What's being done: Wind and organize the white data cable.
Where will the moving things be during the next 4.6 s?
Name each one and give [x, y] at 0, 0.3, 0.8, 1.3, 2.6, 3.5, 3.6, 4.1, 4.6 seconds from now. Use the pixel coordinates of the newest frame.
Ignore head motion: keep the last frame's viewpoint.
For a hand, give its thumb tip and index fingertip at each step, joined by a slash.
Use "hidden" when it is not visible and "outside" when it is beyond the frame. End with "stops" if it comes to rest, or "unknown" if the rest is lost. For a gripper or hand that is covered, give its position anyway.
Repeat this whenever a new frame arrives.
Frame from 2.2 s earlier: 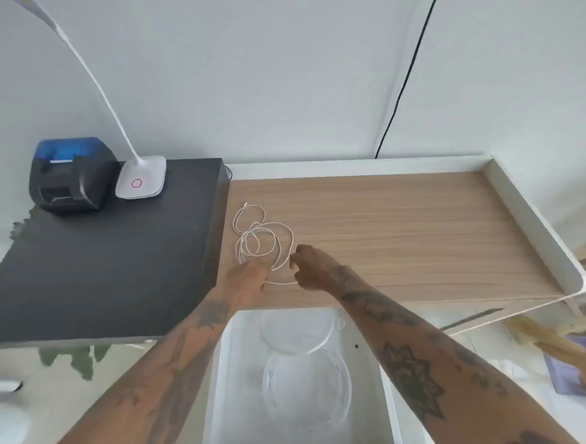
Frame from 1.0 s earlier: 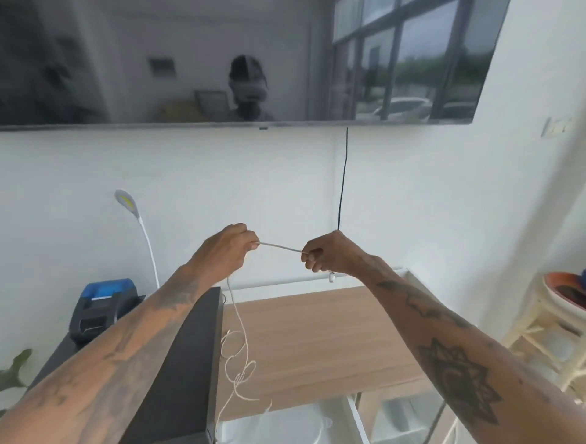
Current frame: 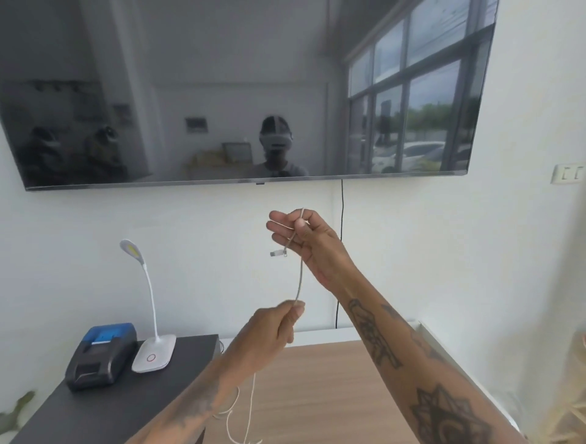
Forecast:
white data cable: [298, 293] [273, 262] [282, 244] [280, 251] [287, 246] [287, 257] [293, 255] [300, 246] [286, 258]
left hand: [300, 306]/[305, 309] [266, 255]/[267, 257] [279, 247]/[285, 261] [261, 229]/[264, 232] [284, 206]/[278, 210] [287, 222]/[282, 231] [284, 223]/[282, 233] [308, 318]/[310, 331] [270, 220]/[269, 224]
right hand: [294, 221]/[286, 221] [286, 257]/[275, 261] [280, 219]/[265, 212] [282, 246]/[265, 249] [285, 227]/[267, 235] [292, 233]/[271, 248] [298, 231]/[275, 246] [292, 227]/[282, 233] [286, 239]/[264, 255]

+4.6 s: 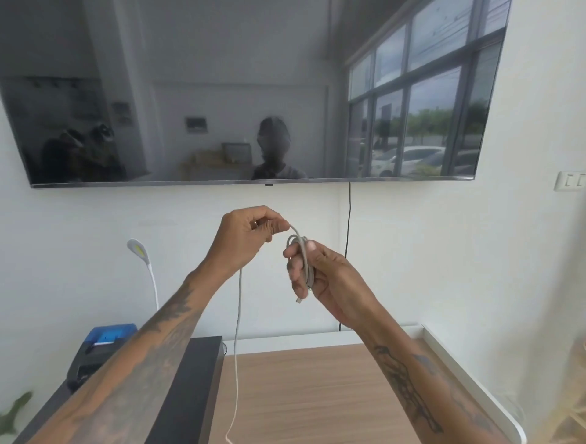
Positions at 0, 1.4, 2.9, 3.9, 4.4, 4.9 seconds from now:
white data cable: [303, 261] [322, 279] [323, 266] [325, 277] [314, 292] [319, 296]
left hand: [288, 222]/[287, 226] [323, 275]/[316, 280] [327, 304]/[332, 319] [322, 318]/[325, 327] [307, 262]/[303, 270] [302, 268]/[308, 306]
right hand: [306, 242]/[284, 257] [320, 263]/[310, 279] [319, 248]/[300, 258] [325, 252]/[305, 268] [318, 264]/[293, 291] [315, 270]/[303, 296]

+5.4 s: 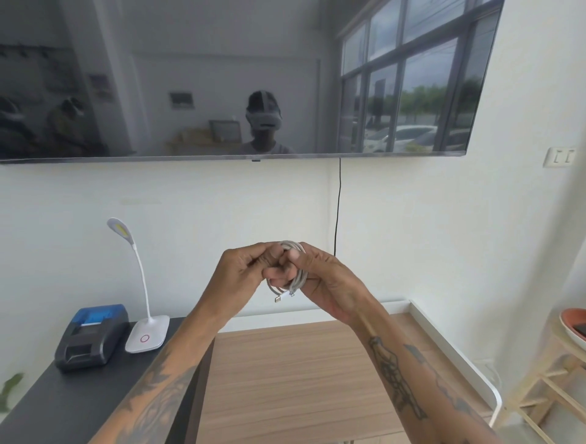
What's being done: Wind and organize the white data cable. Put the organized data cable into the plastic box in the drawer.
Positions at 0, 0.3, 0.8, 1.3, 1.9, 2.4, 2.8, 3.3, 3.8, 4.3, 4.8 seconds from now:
white data cable: [287, 267] [281, 262] [289, 266] [293, 270] [287, 267] [276, 284] [279, 280] [266, 280] [278, 284] [263, 315] [272, 428]
left hand: [280, 245]/[295, 255] [274, 247]/[287, 241] [276, 252]/[279, 249] [288, 273]/[296, 256] [285, 273]/[271, 237] [279, 293]/[268, 238] [270, 290]/[272, 280] [256, 290]/[254, 301] [259, 278]/[276, 285] [248, 304]/[258, 307] [260, 424]/[266, 427]
right hand: [285, 252]/[283, 268] [285, 251]/[276, 262] [294, 241]/[288, 264] [293, 248]/[289, 269] [293, 248]/[292, 271] [280, 263]/[283, 283] [280, 263]/[287, 280] [272, 283]/[272, 284] [279, 262]/[274, 280] [273, 297]/[268, 302] [286, 413]/[280, 411]

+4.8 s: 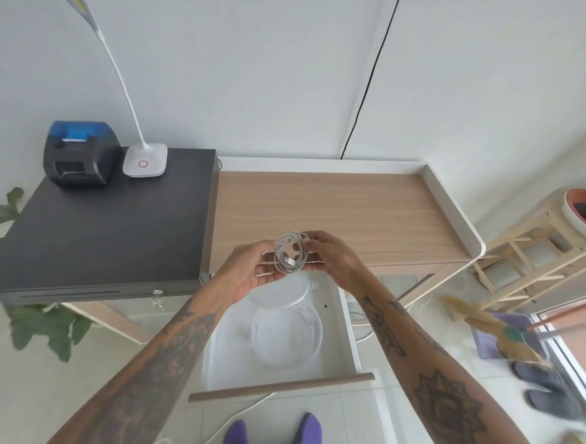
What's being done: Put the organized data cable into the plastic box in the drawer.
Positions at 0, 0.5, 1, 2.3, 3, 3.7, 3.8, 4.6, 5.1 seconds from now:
white data cable: [290, 253] [289, 330] [285, 323] [281, 311] stops
round clear plastic lid: [279, 288] [279, 288] [279, 288] [286, 310] [287, 317] [285, 319] stops
left hand: [279, 249]/[283, 252] [279, 335]/[283, 333] [274, 332]/[277, 327] [253, 343]/[254, 326] [265, 321]/[251, 322] [260, 325]/[249, 321] [259, 326]/[249, 323] [262, 328]/[255, 303] [253, 326]/[244, 335]
right hand: [303, 243]/[296, 241] [302, 330]/[293, 324] [299, 325]/[293, 328] [320, 311]/[316, 300] [314, 314]/[318, 314] [313, 313]/[321, 315] [312, 314]/[322, 315] [319, 321]/[324, 327] [312, 315]/[304, 281]

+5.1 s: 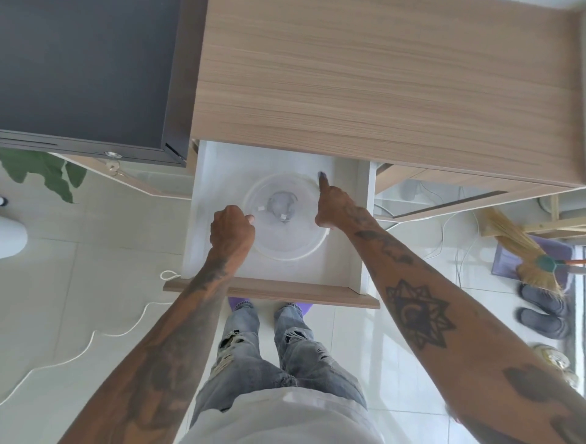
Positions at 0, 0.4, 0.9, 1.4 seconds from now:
left hand: [248, 216]/[236, 223] [247, 215]/[237, 218] [295, 274]/[288, 228] [288, 272]/[286, 231]
right hand: [325, 216]/[324, 170] [325, 214]/[316, 182] stops

